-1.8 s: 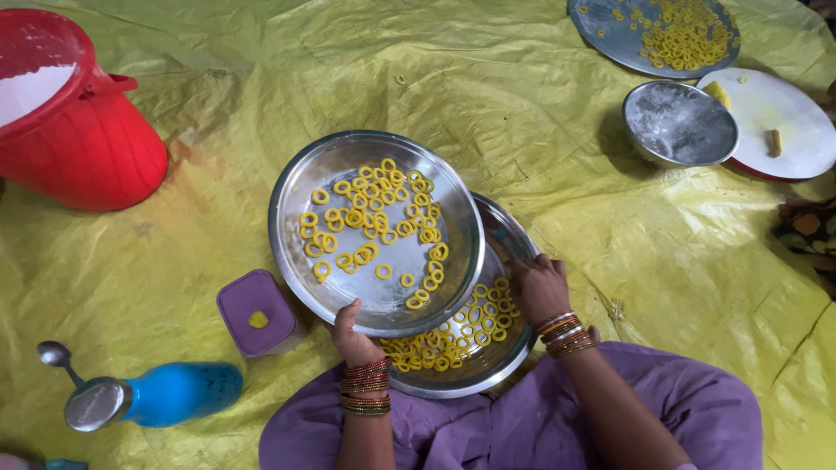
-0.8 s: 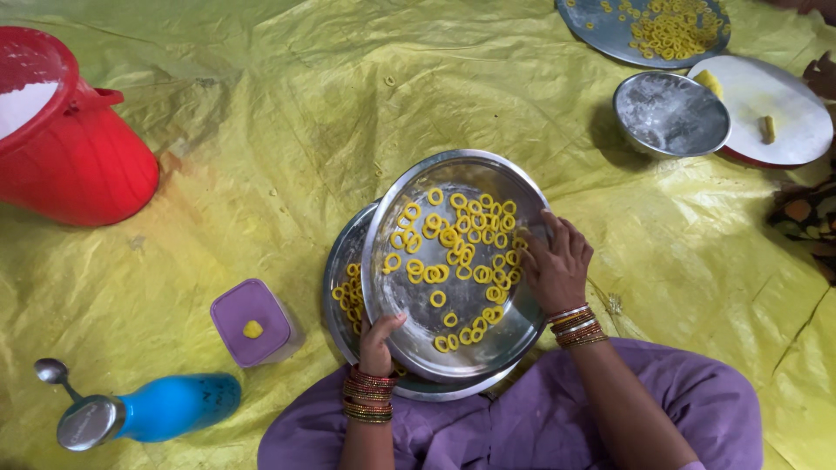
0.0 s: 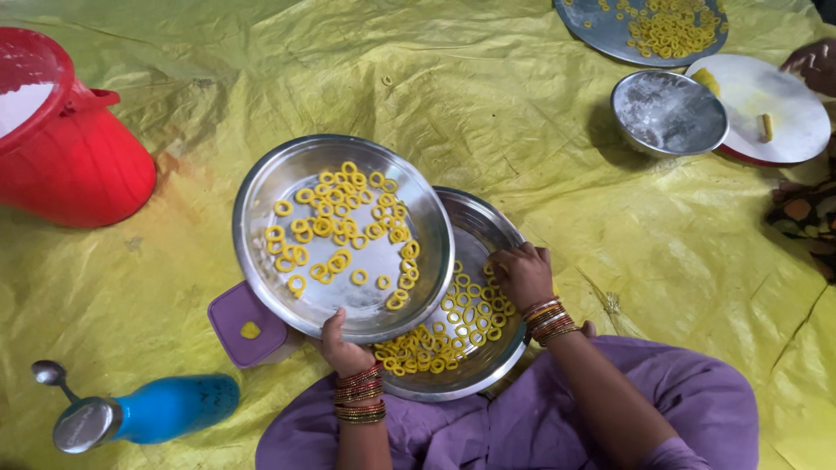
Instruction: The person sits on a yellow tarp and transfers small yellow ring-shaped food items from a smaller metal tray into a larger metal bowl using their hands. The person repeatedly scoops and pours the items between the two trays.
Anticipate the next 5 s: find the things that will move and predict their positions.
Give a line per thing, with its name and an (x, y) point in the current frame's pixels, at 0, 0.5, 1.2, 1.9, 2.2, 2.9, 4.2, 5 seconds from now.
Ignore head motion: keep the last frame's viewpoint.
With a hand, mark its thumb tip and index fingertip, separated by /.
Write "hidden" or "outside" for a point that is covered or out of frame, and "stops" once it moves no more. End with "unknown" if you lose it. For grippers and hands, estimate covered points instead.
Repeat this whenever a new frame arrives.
round steel tray: (344, 238) (351, 239) (431, 251) (440, 262) (398, 236) (358, 236) (428, 242) (394, 236)
left hand: (336, 317)/(333, 307) (339, 313)/(318, 299) (376, 315)/(385, 312) (382, 320)/(389, 318) (363, 307)/(357, 297) (343, 308)/(335, 294) (380, 315)/(386, 316) (361, 312)/(357, 303)
right hand: (496, 267)/(492, 261) (493, 282)/(481, 263) (509, 249)/(510, 215) (523, 239)/(528, 232) (522, 237)/(522, 230) (486, 266)/(479, 262) (502, 225)/(492, 201) (511, 216)/(512, 208)

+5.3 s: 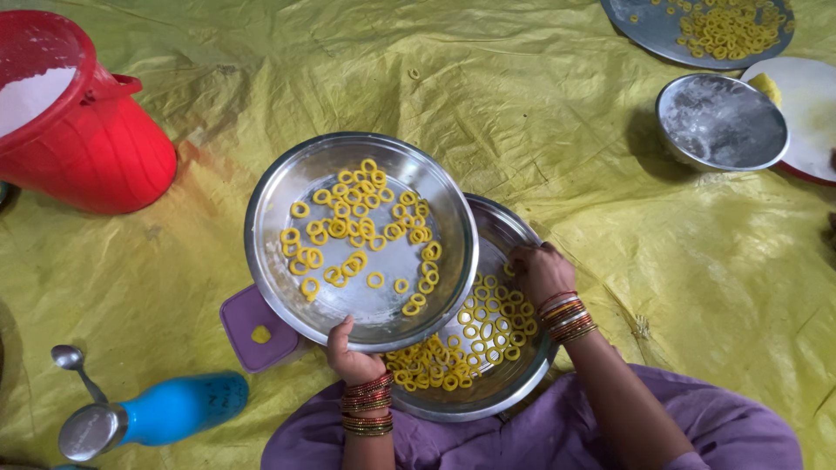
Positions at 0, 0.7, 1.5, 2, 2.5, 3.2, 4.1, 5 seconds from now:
round steel tray: (362, 242) (417, 243) (477, 275) (455, 261) (430, 253) (356, 245) (373, 246) (469, 274)
yellow dough ring: hidden hidden (451, 285) (474, 273) (506, 253) (521, 267) hidden hidden
left hand: (345, 324)/(343, 311) (375, 321)/(376, 308) (416, 335)/(419, 324) (398, 331)/(403, 329) (381, 328)/(389, 325) (354, 331)/(356, 325) (351, 327)/(343, 313) (403, 337)/(411, 332)
right hand: (519, 264)/(511, 258) (531, 237)/(528, 223) (460, 288)/(457, 272) (485, 277)/(476, 266) (525, 252)/(516, 242) (534, 260)/(526, 255) (532, 260)/(521, 254) (494, 279)/(489, 270)

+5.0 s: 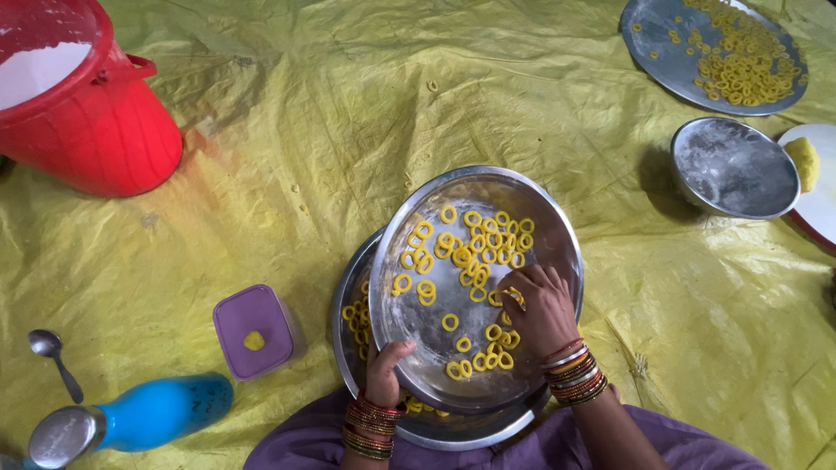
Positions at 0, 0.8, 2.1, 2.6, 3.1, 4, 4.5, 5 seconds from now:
round steel tray: (475, 289) (406, 255) (480, 287) (474, 283) (372, 249) (454, 269) (487, 295) (462, 279)
yellow dough ring: (498, 298) (510, 271) hidden hidden hidden hidden hidden hidden
left hand: (402, 347)/(410, 342) (363, 335)/(369, 329) (409, 347)/(418, 345) (408, 343)/(416, 339) (346, 334)/(351, 327) (388, 335)/(397, 334) (411, 350)/(417, 344) (396, 342)/(405, 342)
right hand: (505, 298)/(501, 288) (525, 275)/(520, 267) (504, 282)/(512, 260) (511, 278)/(511, 268) (535, 274)/(529, 273) (532, 267)/(531, 240) (521, 264)/(528, 242) (561, 246)/(566, 238)

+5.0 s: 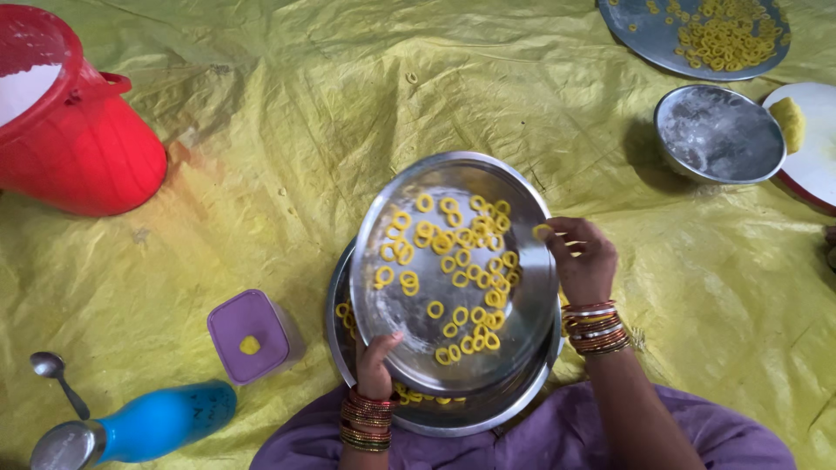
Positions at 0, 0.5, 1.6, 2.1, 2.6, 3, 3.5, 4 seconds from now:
round steel tray: (453, 273) (355, 246) (446, 261) (479, 284) (488, 293) (454, 273) (365, 244) (339, 250)
yellow dough ring: (541, 232) (513, 268) hidden hidden hidden hidden hidden hidden
yellow dough ring: hidden hidden hidden hidden (523, 252) (542, 230) (534, 237) hidden
left hand: (392, 342)/(401, 340) (332, 333)/(334, 322) (385, 340)/(392, 335) (406, 351)/(411, 348) (409, 346)/(412, 331) (386, 338)/(396, 337) (343, 331)/(350, 324) (330, 331)/(321, 321)
right hand: (544, 233)/(548, 225) (519, 264)/(518, 258) (517, 245)/(517, 220) (513, 248)/(510, 220) (503, 251)/(513, 243) (546, 231)/(557, 220) (536, 238)/(539, 230) (490, 275)/(481, 267)

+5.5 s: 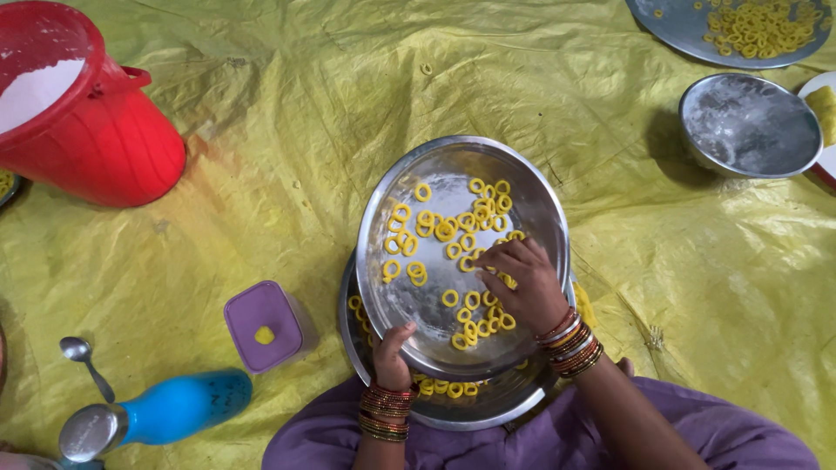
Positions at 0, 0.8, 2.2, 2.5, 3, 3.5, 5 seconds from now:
round steel tray: (464, 257) (471, 262) (462, 255) (499, 278) (492, 273) (414, 248) (408, 246)
yellow dough ring: hidden hidden hidden (449, 280) (478, 271) (570, 230) hidden
left hand: (406, 333)/(416, 329) (410, 334)/(414, 325) (410, 337)/(417, 333) (431, 348)/(442, 343) (429, 343)/(436, 339) (378, 334)/(375, 323) (377, 333)/(365, 317)
right hand: (480, 278)/(474, 265) (463, 303)/(461, 296) (498, 272)/(495, 239) (458, 293)/(454, 267) (485, 281)/(486, 268) (571, 231)/(571, 219) (538, 246)/(536, 240)

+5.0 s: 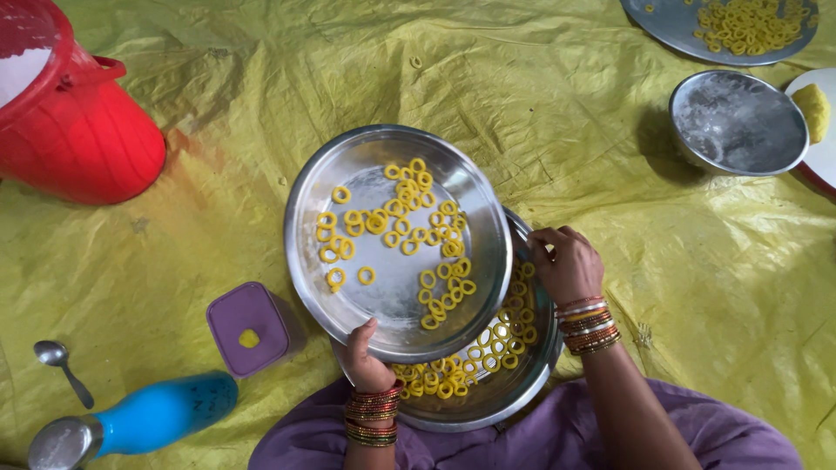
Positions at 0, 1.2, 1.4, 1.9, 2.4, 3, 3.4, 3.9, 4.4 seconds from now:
round steel tray: (398, 244) (376, 236) (359, 237) (409, 236) (478, 262) (484, 268) (426, 247) (381, 234) (390, 233)
yellow dough ring: hidden hidden hidden hidden hidden (506, 263) (543, 245) (527, 263) hidden
left hand: (367, 333)/(355, 316) (358, 320)/(364, 313) (345, 320)/(345, 310) (368, 323)/(360, 308) (407, 335)/(416, 331) (412, 334)/(415, 321) (379, 323)/(387, 316) (353, 315)/(350, 298) (360, 316)/(346, 302)
right hand: (531, 244)/(529, 238) (550, 263)/(547, 263) (539, 271)/(536, 267) (543, 244)/(547, 243) (495, 265)/(494, 249) (506, 259)/(510, 252) (554, 246)/(558, 243) (531, 287)/(533, 284) (549, 279)/(544, 279)

